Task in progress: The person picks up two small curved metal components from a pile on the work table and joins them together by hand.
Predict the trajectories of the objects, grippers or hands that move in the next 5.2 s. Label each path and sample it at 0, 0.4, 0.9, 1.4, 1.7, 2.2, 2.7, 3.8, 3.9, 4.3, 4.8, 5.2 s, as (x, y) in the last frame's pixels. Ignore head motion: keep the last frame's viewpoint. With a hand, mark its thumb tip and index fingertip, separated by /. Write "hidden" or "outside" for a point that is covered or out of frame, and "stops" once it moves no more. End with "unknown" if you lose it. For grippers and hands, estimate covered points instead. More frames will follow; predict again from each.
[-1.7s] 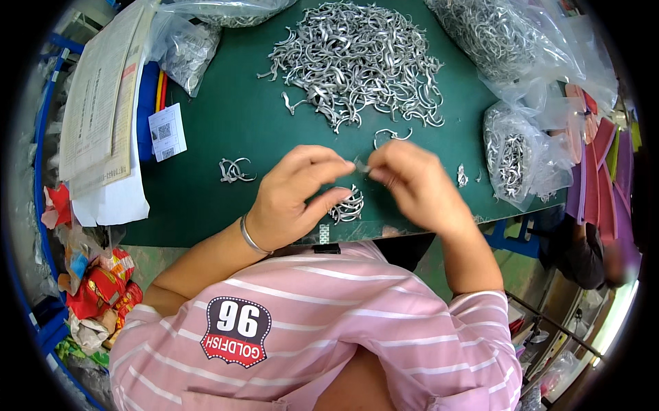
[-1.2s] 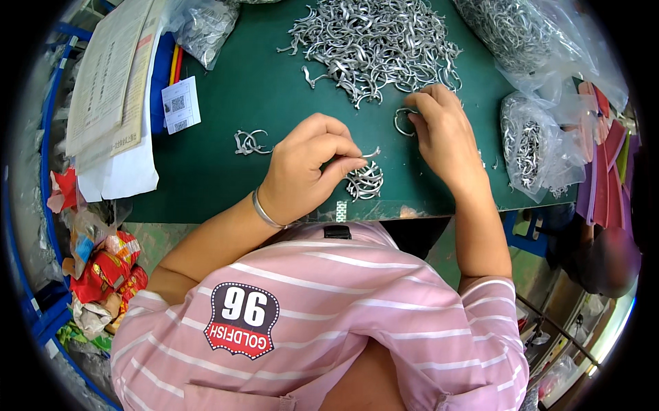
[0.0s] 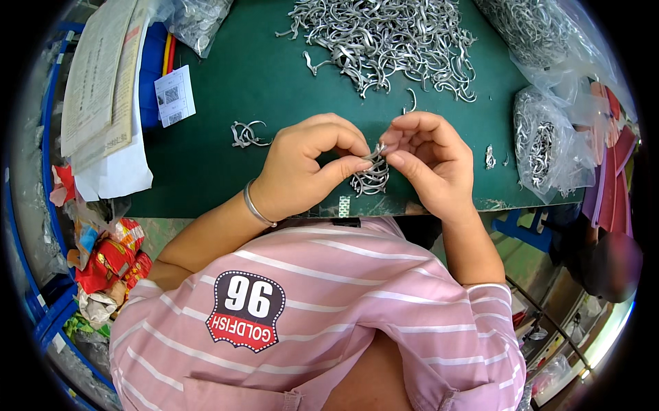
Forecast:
small curved metal piece: (377, 153) (374, 168) (377, 160) (241, 98) (246, 118) hidden hidden hidden hidden hidden hidden hidden
left hand: (360, 167)/(362, 155) (362, 167)/(365, 160) (364, 164)/(364, 155) (233, 117)/(224, 115) (234, 125)/(231, 123) (267, 173)/(263, 166) (280, 171)/(277, 166) (260, 177)/(261, 173) (264, 182)/(265, 177) (261, 185)/(263, 178) (225, 170)/(224, 156) (224, 163)/(221, 150)
right hand: (385, 157)/(393, 128) (379, 172)/(380, 156) (377, 169)/(394, 128) (446, 128)/(447, 122) (444, 123)/(443, 118) (420, 121)/(427, 121) (424, 119)/(429, 118) (409, 123)/(413, 109) (414, 126)/(414, 109) (416, 129)/(412, 116) (396, 135)/(390, 111) (386, 140)/(385, 120)

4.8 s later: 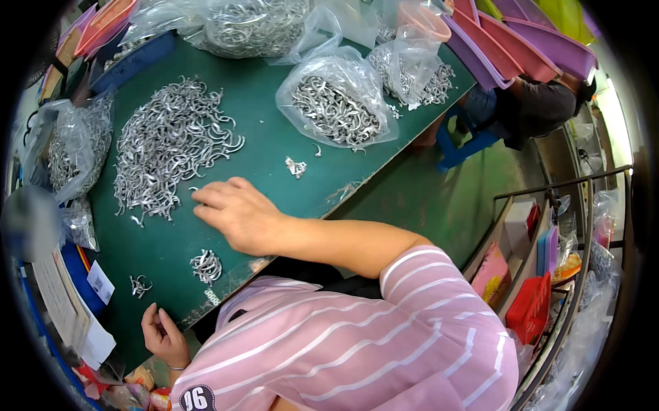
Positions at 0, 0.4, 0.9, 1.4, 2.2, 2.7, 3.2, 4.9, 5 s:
small curved metal piece: (193, 199) (193, 199) (193, 199) (193, 199) (193, 199) (201, 212) (195, 225) (185, 251) (184, 250)
left hand: (158, 312)/(152, 304) (155, 309)/(148, 301) (168, 218)/(161, 205) (191, 199)/(189, 193) (169, 232)/(165, 219) (179, 238)/(174, 226) (193, 244)/(185, 233) (186, 251)/(183, 245) (185, 250)/(182, 243)
right hand: (218, 220)/(198, 210) (216, 228)/(205, 216) (224, 215)/(210, 207) (235, 197)/(214, 190) (238, 197)/(208, 193) (221, 200)/(215, 196) (219, 212)/(210, 208) stops

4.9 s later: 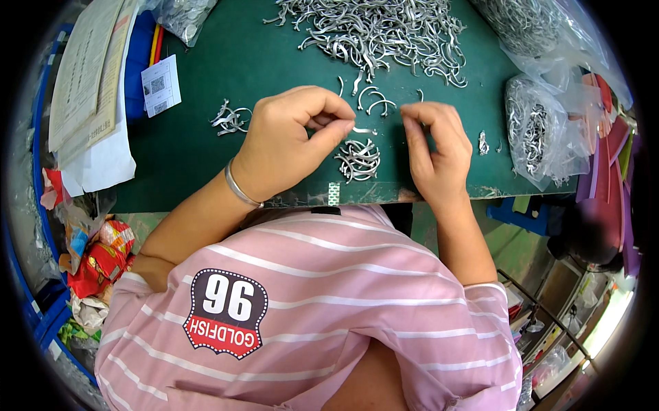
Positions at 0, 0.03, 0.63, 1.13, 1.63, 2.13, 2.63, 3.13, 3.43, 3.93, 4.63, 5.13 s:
small curved metal piece: (364, 130) (364, 128) (360, 133) (225, 113) hidden hidden hidden hidden hidden hidden hidden hidden
small curved metal piece: (380, 103) (380, 103) (380, 103) (380, 103) (380, 103) (380, 103) (380, 103) (380, 103) (380, 103) (380, 103) (391, 98) (361, 139)
left hand: (343, 127)/(345, 117) (342, 124)/(344, 114) (355, 129)/(352, 119) (227, 127)/(219, 126) (249, 125)/(242, 115) (247, 116)/(240, 110) (260, 125)/(251, 112) (269, 132)/(257, 111) (270, 127)/(268, 117) (241, 119)/(238, 108) (332, 126)/(338, 113) (352, 152)/(356, 134)
right hand: (404, 122)/(405, 113) (403, 117)/(404, 108) (370, 139)/(373, 127) (371, 142)/(369, 128) (374, 109)/(368, 88) (388, 117)/(388, 97) (395, 105)/(393, 97) (382, 114)/(382, 101) (390, 107)/(388, 99) (431, 105)/(431, 99) (401, 113)/(406, 105) (375, 148)/(389, 135)

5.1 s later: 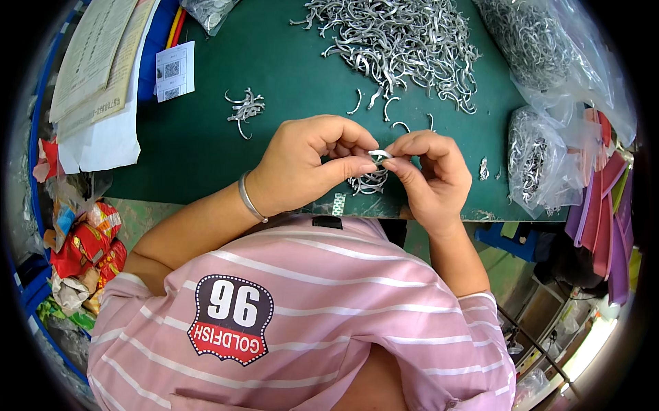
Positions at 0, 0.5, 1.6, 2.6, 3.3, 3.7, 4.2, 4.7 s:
small curved metal piece: (430, 120) (430, 120) (430, 120) (402, 156) (376, 154) (378, 158) (380, 158) hidden
left hand: (361, 164)/(368, 147) (358, 160)/(359, 138) (358, 165)/(362, 155) (357, 167)/(371, 146) (355, 156)/(353, 146) (359, 166)/(368, 150) (359, 176)/(367, 165) (354, 177)/(356, 171)
right hand: (385, 163)/(400, 152) (386, 169)/(408, 133) (379, 170)/(384, 158) (407, 169)/(411, 166) (381, 166)/(382, 128) (384, 164)/(385, 151) (388, 161)/(393, 158) (422, 131)/(424, 123)

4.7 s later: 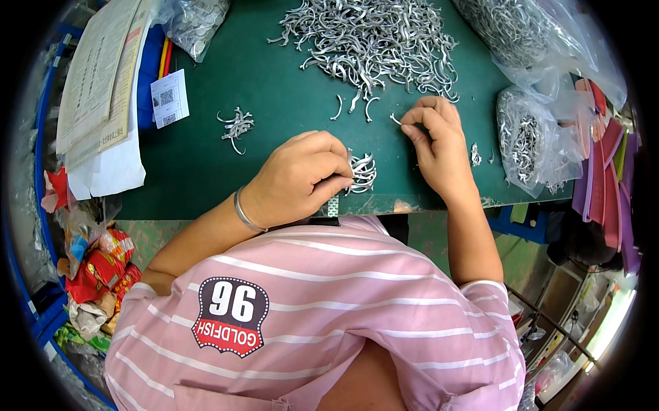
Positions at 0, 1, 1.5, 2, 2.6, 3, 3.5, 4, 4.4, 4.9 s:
small curved metal piece: (368, 108) (376, 118) hidden hidden hidden hidden hidden hidden hidden hidden
small curved metal piece: (340, 108) (340, 108) (340, 108) (340, 108) (350, 120) (365, 146) (269, 111) (242, 115) hidden hidden
left hand: (344, 179)/(345, 173) (339, 162)/(340, 155) (338, 162)/(336, 153) (324, 148)/(320, 143) (335, 123)/(335, 123) (340, 135)/(352, 142) (257, 130)/(257, 120) (233, 121)/(234, 115) (303, 130)/(306, 123) (330, 136)/(336, 124)
right hand: (407, 127)/(407, 119) (388, 132)/(388, 126) (368, 144)/(368, 135) (423, 115)/(424, 109) (498, 126)/(503, 117) (369, 152)/(371, 142) (386, 124)/(383, 111) (379, 112)/(378, 94) (400, 106)/(400, 96) (386, 107)/(386, 96)

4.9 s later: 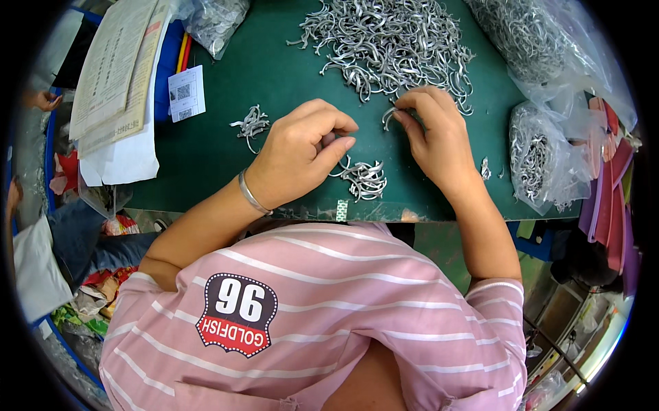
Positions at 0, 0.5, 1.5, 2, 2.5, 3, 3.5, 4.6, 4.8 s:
small curved metal piece: (392, 111) (398, 115) (375, 156) (365, 169) hidden hidden hidden hidden hidden
small curved metal piece: hidden hidden (396, 122) (396, 122) (373, 171) (372, 157) hidden hidden hidden
left hand: (345, 141)/(351, 130) (348, 144)/(356, 118) (359, 164)/(363, 143) (353, 174)/(358, 168) (360, 168)/(367, 159) (354, 161)/(356, 154) (351, 162)/(350, 156) (351, 157)/(348, 154) (352, 159)/(353, 149)
right hand: (401, 116)/(403, 105) (401, 123)/(410, 105) (391, 158)/(386, 150) (419, 133)/(416, 127) (382, 171)/(379, 168) (408, 122)/(409, 115) (420, 126)/(419, 119) (422, 122)/(418, 111) (414, 123)/(410, 118)

